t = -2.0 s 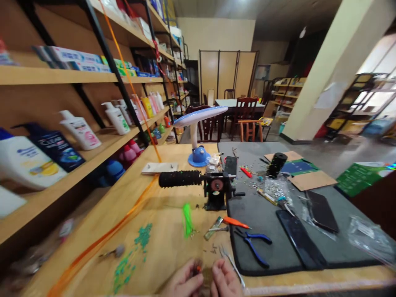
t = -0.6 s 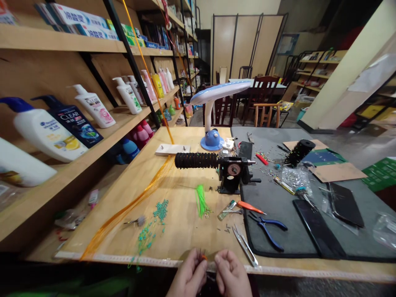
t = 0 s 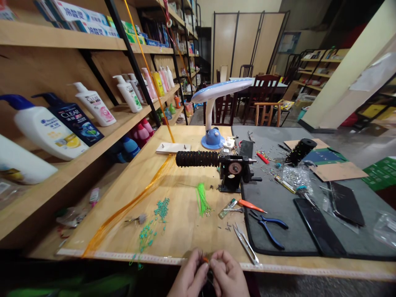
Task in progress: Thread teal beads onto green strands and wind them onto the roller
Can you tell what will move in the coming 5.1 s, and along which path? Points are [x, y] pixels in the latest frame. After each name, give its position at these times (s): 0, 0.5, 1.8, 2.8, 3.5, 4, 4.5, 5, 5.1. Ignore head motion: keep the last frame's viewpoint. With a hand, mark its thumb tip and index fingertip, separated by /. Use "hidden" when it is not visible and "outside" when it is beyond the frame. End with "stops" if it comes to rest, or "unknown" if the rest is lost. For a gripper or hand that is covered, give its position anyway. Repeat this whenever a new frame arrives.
small orange-tipped needle tool: [205, 260] [202, 258] [199, 268] [198, 269] [198, 270] [198, 269] hidden hidden hidden
left hand: [207, 262]/[206, 268] [205, 260]/[205, 264] [200, 267]/[200, 272] [198, 268]/[199, 275] [198, 269]/[200, 276] [196, 270]/[200, 274] [194, 272]/[197, 276] [194, 279]/[196, 288] [195, 278]/[196, 288]
right hand: [212, 257]/[211, 264] [211, 260]/[207, 250] [208, 285]/[211, 249] [203, 288]/[202, 254] [204, 283]/[203, 253] [204, 282]/[203, 253] [204, 271]/[203, 249] [201, 276]/[198, 276] [201, 274]/[200, 276]

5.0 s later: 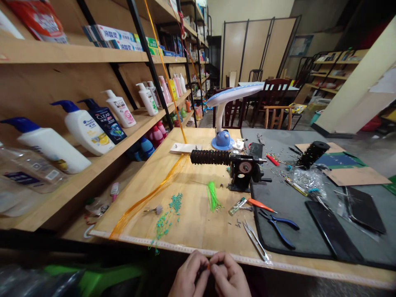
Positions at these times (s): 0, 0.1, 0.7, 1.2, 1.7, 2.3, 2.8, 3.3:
small orange-tipped needle tool: hidden hidden [210, 262] [201, 261] [203, 237] [197, 243] [204, 241] [203, 241]
left hand: [207, 266]/[208, 275] [208, 266]/[208, 275] [210, 264]/[210, 269] [214, 258]/[213, 265] [210, 237]/[210, 242] [211, 252]/[200, 257] [219, 242]/[217, 249] [217, 239]/[216, 247]
right hand: [213, 263]/[210, 266] [214, 262]/[212, 266] [221, 253]/[222, 263] [218, 253]/[218, 261] [214, 260]/[217, 273] [224, 255]/[224, 264] [226, 247]/[221, 246] [219, 241]/[219, 250]

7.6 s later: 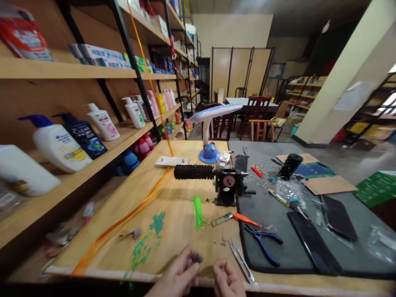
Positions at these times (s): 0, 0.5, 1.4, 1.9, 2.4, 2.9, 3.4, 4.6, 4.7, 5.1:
small dark gray cylindrical tool: [197, 257] [180, 293] [181, 296] outside [180, 292] [180, 293] [180, 294] outside stops
left hand: [203, 261]/[200, 265] [187, 295]/outside outside outside [188, 294]/outside outside outside outside outside outside
right hand: [214, 264]/[213, 273] [193, 293]/outside outside outside outside outside outside [186, 296]/outside [186, 296]/outside [194, 285]/outside

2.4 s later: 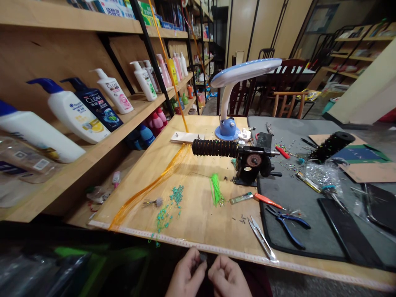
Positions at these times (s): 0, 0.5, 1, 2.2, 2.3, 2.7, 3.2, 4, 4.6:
small dark gray cylindrical tool: [202, 257] [202, 258] [202, 258] [204, 264] [204, 264] [204, 263] [201, 261] [196, 260] [188, 230]
left hand: [211, 261]/[201, 270] [209, 263]/[200, 269] [208, 264]/[199, 269] [210, 268]/[206, 275] [210, 268]/[205, 276] [211, 267]/[206, 273] [210, 265]/[205, 273] [211, 262]/[209, 269] [195, 234]/[196, 235]
right hand: [205, 266]/[214, 276] [204, 272]/[212, 278] [204, 271]/[213, 278] [209, 263]/[210, 269] [209, 263]/[210, 270] [216, 256]/[218, 267] [216, 255]/[218, 268] [209, 263]/[215, 271] [215, 265]/[223, 274]

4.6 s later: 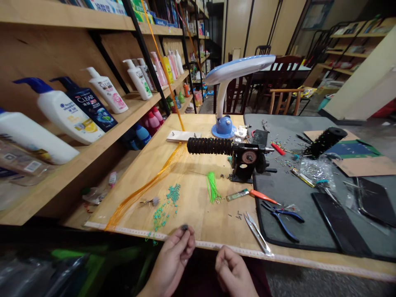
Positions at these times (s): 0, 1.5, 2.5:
small dark gray cylindrical tool: [184, 228] hidden [222, 217]
right hand: [211, 260]/[219, 268] [222, 245]/[219, 250] [240, 241]/[236, 248]

